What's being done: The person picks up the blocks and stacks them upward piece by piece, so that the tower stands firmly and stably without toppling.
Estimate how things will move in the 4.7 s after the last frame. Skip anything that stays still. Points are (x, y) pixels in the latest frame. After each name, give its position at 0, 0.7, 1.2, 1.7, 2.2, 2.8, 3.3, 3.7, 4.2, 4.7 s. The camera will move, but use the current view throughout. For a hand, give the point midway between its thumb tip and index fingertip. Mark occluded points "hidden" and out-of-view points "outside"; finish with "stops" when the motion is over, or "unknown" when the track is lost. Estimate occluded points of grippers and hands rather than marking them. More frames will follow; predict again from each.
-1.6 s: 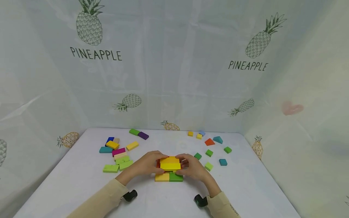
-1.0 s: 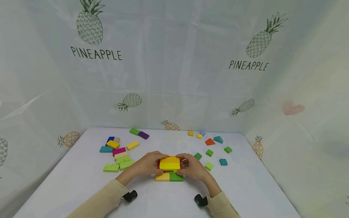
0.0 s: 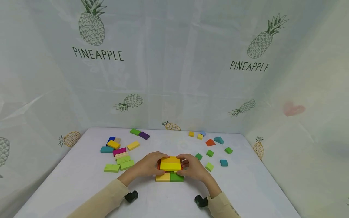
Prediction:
bright yellow rectangular block: (114, 144) (114, 144) (114, 144) (114, 144) (114, 144) (141, 148) (163, 158) (171, 163) stops
left hand: (167, 168) (160, 162) (126, 141) (114, 145) (115, 146) (141, 149) (165, 161) (173, 165) stops

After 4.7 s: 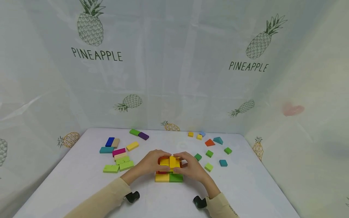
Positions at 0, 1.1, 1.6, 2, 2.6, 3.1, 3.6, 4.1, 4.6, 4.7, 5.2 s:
pale yellow rectangular block: (133, 146) (133, 146) (135, 147) (138, 150) (161, 158) (165, 162) stops
left hand: (171, 164) (133, 148) (135, 150) (140, 152) (163, 162) (167, 165) (169, 165) (168, 165) (168, 165) (168, 164) (156, 156)

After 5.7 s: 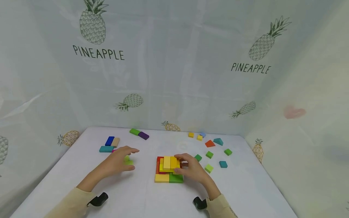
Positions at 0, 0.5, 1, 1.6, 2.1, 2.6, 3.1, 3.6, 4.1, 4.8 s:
light green rectangular block: (127, 165) (127, 165) (129, 167) (156, 156) (169, 157) stops
left hand: (136, 162) (125, 170) (128, 171) (155, 159) (167, 159) (170, 160) (171, 161) (164, 156) (136, 155) (125, 166)

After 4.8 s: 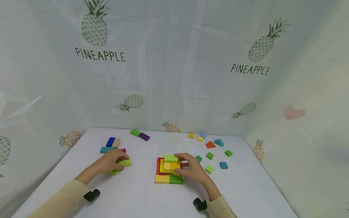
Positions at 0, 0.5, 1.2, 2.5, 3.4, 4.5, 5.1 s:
light green rectangular block: (125, 162) (136, 160) (165, 162) (171, 163) stops
light green rectangular block: (114, 172) (114, 172) (114, 172) (114, 172) (114, 172) (113, 169) (121, 166)
left hand: (125, 166) (136, 163) (166, 165) (171, 165) (171, 165) (117, 171) (121, 170)

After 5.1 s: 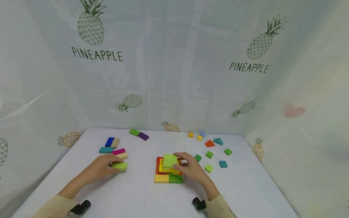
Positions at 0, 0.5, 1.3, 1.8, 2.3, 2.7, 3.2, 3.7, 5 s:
light green rectangular block: (119, 167) (146, 157) (168, 155) (169, 156) stops
natural wood rectangular block: (122, 156) (122, 156) (122, 156) (122, 156) (122, 156) (122, 156) (121, 156) (121, 156) (155, 156)
left hand: (120, 170) (147, 161) (169, 158) (168, 158) (169, 158) (169, 158) (143, 153) (120, 160) (155, 160)

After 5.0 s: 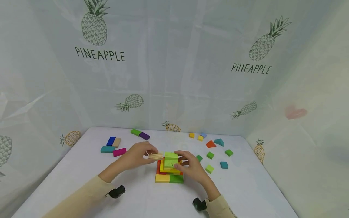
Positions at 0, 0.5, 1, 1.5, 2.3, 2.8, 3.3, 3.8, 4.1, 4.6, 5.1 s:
natural wood rectangular block: (156, 156) (167, 161) (170, 161) stops
magenta rectangular block: (120, 152) (120, 152) (120, 152) (120, 152) (120, 152) (120, 152) (121, 153) (129, 154) (143, 150) (163, 151) (171, 154)
left hand: (156, 160) (168, 163) (170, 164) (171, 164) (140, 152) (124, 153) (122, 155) (128, 157) (143, 152) (164, 153) (171, 155)

